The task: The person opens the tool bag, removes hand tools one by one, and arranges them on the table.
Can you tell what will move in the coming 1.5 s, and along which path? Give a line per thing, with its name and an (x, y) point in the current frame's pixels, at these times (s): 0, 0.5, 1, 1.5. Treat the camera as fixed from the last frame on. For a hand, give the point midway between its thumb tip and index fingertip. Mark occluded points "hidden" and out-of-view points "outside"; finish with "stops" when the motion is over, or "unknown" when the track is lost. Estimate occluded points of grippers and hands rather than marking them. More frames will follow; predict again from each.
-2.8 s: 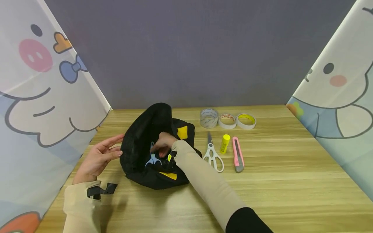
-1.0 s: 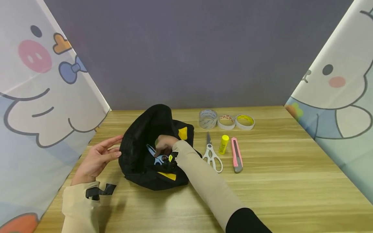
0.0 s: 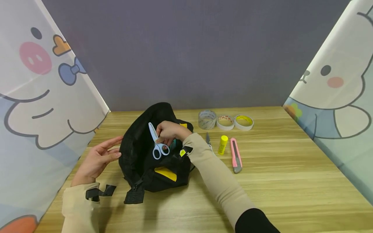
light blue scissors: (157, 142) (160, 137) (169, 132) (184, 129)
right hand: (155, 142) (157, 137) (168, 132) (183, 128)

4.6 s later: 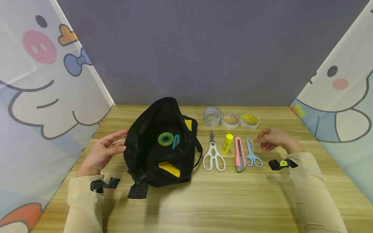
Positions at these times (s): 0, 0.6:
right hand: (258, 143) (223, 120)

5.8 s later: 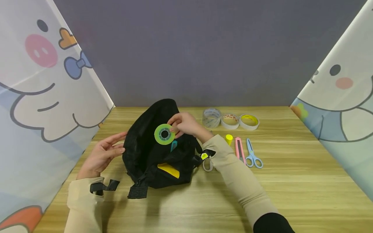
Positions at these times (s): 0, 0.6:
green tape roll: (165, 134) (184, 124)
right hand: (166, 129) (189, 117)

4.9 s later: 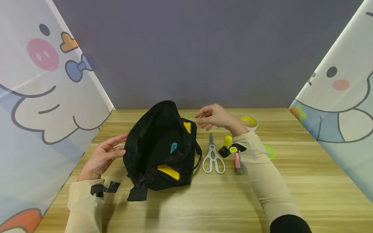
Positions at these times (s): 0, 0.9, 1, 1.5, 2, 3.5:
teal utility knife: (173, 148) (170, 152) (170, 153) (168, 155) (166, 153) (163, 134)
right hand: (196, 121) (159, 141) (161, 142) (163, 149) (162, 150) (157, 119)

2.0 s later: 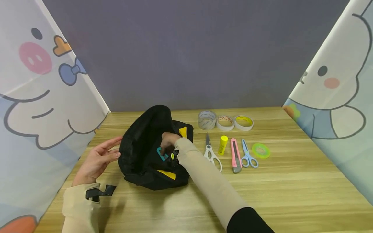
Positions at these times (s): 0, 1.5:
teal utility knife: (163, 155) (159, 135)
right hand: (158, 151) (152, 121)

